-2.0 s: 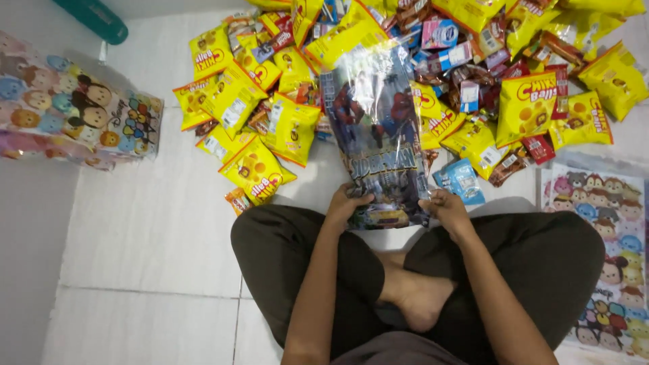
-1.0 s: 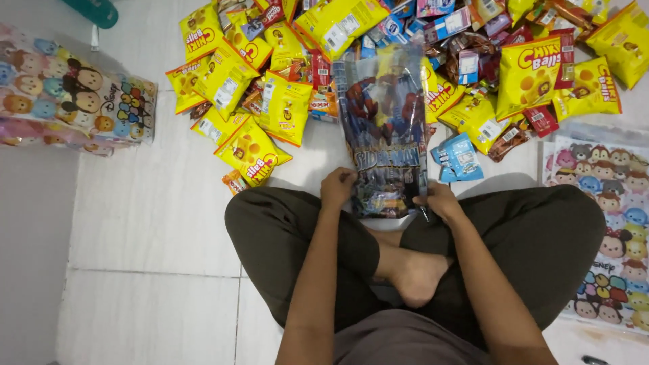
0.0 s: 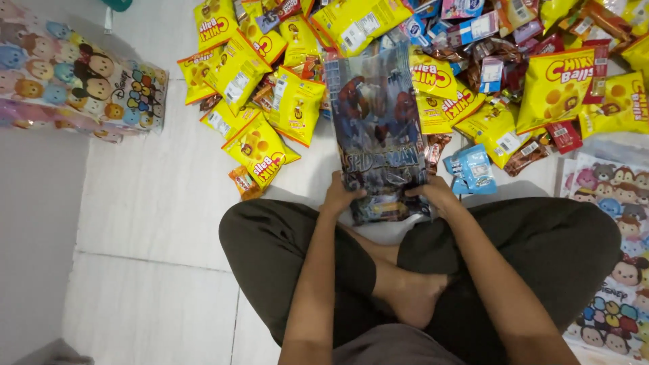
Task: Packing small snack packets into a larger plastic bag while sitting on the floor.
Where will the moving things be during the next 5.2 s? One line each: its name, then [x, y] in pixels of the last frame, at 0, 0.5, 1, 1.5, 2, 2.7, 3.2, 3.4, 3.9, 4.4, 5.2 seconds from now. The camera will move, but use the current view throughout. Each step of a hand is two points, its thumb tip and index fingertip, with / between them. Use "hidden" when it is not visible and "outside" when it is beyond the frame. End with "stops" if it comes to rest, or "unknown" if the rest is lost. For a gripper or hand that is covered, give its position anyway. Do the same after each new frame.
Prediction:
Spider-Man plastic gift bag: [377, 134] [358, 139] [365, 139] [361, 137] [361, 142] [359, 142] [353, 141] [351, 139] [355, 139] [354, 136] [350, 140]
left hand: [366, 188]/[343, 173] [362, 187]/[337, 179] [347, 178]/[331, 172] [361, 188]/[329, 171] [369, 192]/[328, 169] [342, 207]/[328, 191] [335, 214]/[324, 198] [341, 212]/[325, 196] [344, 211]/[329, 193] [342, 210]/[331, 192] [337, 213]/[329, 192]
right hand: [402, 190]/[409, 182] [397, 176]/[409, 185] [403, 190]/[406, 178] [386, 176]/[396, 163] [395, 201]/[403, 192] [403, 214]/[416, 198] [415, 210]/[416, 181] [392, 210]/[396, 181] [360, 222]/[354, 187] [364, 214]/[357, 180] [363, 214]/[370, 167]

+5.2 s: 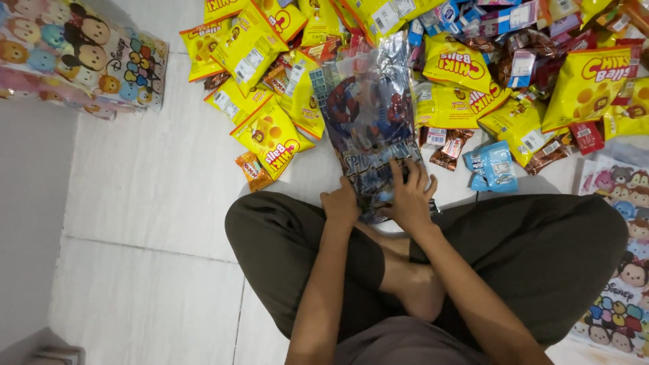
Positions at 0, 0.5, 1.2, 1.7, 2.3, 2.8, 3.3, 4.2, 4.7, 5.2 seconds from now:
Spider-Man plastic gift bag: [371, 130] [374, 130] [378, 137] [364, 133] [380, 134] [403, 127] [405, 99] [440, 134] [443, 127] [426, 133]
left hand: [351, 206]/[344, 183] [353, 197]/[349, 189] [357, 216]/[350, 190] [360, 205]/[346, 184] [371, 183]/[340, 168] [370, 154]/[368, 153] [374, 170]/[370, 145] [372, 170]/[367, 155] [385, 183]/[374, 166] [378, 175]/[371, 162]
right hand: [381, 209]/[393, 159] [384, 196]/[390, 152] [396, 202]/[417, 146] [389, 185]/[428, 140] [393, 189]/[424, 173] [431, 198]/[446, 159] [427, 183]/[437, 164] [428, 179]/[437, 162] [419, 186]/[431, 161] [411, 179]/[422, 158]

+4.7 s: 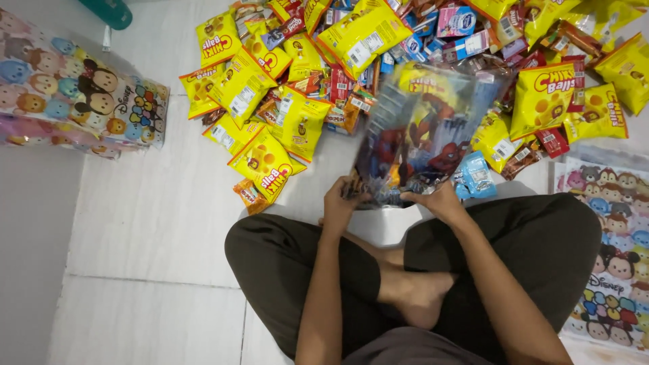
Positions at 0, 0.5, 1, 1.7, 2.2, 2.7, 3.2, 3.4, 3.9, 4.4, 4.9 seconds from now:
Spider-Man plastic gift bag: [418, 140] [404, 147] [360, 138] [367, 120] [343, 127] [372, 130] [390, 123] [376, 125] [352, 105] [360, 108] [358, 117]
left hand: [371, 195]/[360, 181] [364, 188]/[357, 177] [355, 195]/[340, 173] [367, 200]/[359, 179] [322, 182]/[333, 162] [316, 160]/[334, 148] [326, 178]/[347, 183] [307, 166]/[330, 183] [338, 192]/[354, 188] [334, 182]/[343, 174] [364, 190]/[362, 179]
right hand: [403, 196]/[412, 172] [395, 190]/[403, 170] [398, 178]/[403, 167] [409, 200]/[406, 179] [413, 218]/[409, 180] [442, 229]/[429, 188] [425, 249]/[409, 220] [418, 234]/[412, 215] [425, 206]/[418, 170] [427, 202]/[424, 180] [426, 207]/[422, 174]

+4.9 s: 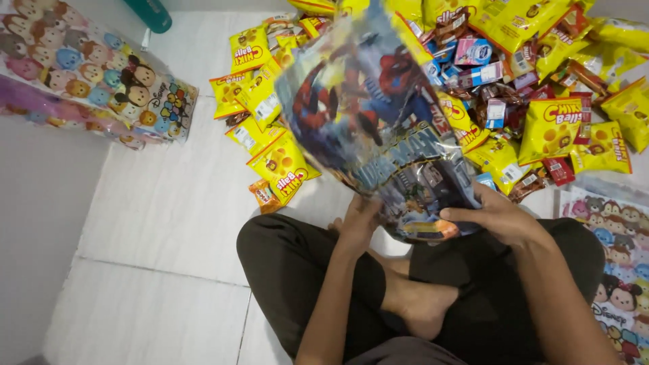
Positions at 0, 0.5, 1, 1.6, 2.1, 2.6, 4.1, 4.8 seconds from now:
Spider-Man plastic gift bag: [380, 127] [374, 122] [395, 121] [434, 125] [433, 148] [418, 159] [454, 165] [422, 169]
left hand: [379, 197]/[376, 187] [377, 206]/[368, 190] [362, 187]/[359, 200] [376, 186]/[373, 213] [402, 221]/[389, 198] [401, 212]/[383, 192] [388, 191]/[391, 191] [389, 208]/[385, 201]
right hand: [441, 214]/[438, 184] [444, 219]/[437, 190] [454, 217]/[448, 195] [438, 210]/[440, 194] [426, 211]/[441, 179] [425, 203]/[431, 188] [432, 204]/[443, 184] [423, 204]/[434, 187]

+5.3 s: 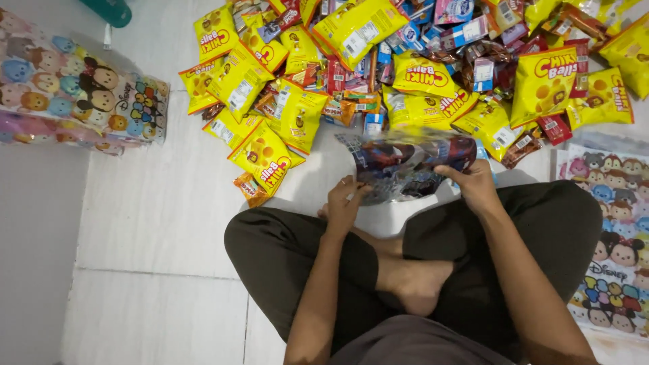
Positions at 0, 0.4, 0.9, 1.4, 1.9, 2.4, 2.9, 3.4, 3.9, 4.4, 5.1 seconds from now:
Spider-Man plastic gift bag: [411, 164] [412, 162] [395, 142] [403, 158] [425, 175] [434, 205] [443, 180] [440, 169] [456, 170] [445, 163] [436, 163]
yellow Chiki Balls snack packet: [422, 76] [422, 76] [422, 76] [422, 76] [422, 76] [422, 76] [422, 76] [422, 76] [420, 81] [510, 76] [463, 150]
left hand: [369, 186]/[369, 188] [383, 202]/[368, 183] [370, 190]/[363, 181] [370, 192]/[364, 184] [395, 143]/[388, 131] [407, 159]/[412, 164] [419, 212]/[413, 213] [382, 173]/[402, 150] [393, 176]/[409, 137] [373, 174]/[401, 136] [373, 164]/[391, 141]
right hand: [441, 172]/[445, 170] [422, 203]/[425, 179] [424, 192]/[426, 173] [419, 187]/[419, 170] [474, 136]/[478, 119] [495, 150]/[486, 149] [483, 109]/[470, 116] [503, 143]/[484, 106] [425, 66]/[415, 87] [509, 96]/[502, 89] [505, 160]/[474, 113]

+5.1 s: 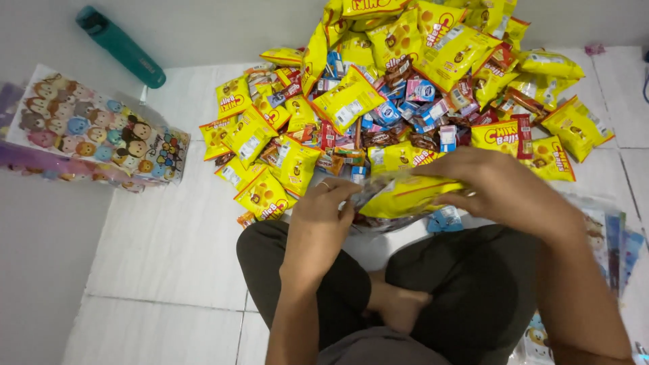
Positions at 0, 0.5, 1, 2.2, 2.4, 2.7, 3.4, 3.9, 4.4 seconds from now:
Spider-Man plastic gift bag: [390, 205] [383, 202] [390, 222] [394, 220] [394, 217] [387, 203] [346, 149] [152, 82] [119, 126]
yellow Chiki Balls snack packet: [408, 197] [380, 199] [392, 213] [382, 208] [382, 205] [378, 205] [344, 173] [211, 148] [134, 133]
left hand: [346, 204]/[360, 189] [359, 208]/[356, 177] [366, 232]/[363, 203] [354, 213]/[351, 208] [349, 207]/[347, 207] [329, 200]/[333, 201] [316, 156]/[293, 175] [137, 64]/[133, 97] [64, 132]/[78, 140]
right hand: [437, 205]/[416, 171] [462, 215]/[460, 160] [388, 227]/[407, 218] [406, 215]/[413, 208] [415, 213]/[417, 204] [421, 202]/[436, 210] [417, 216]/[415, 210] [390, 239]/[389, 232] [405, 238]/[398, 236]

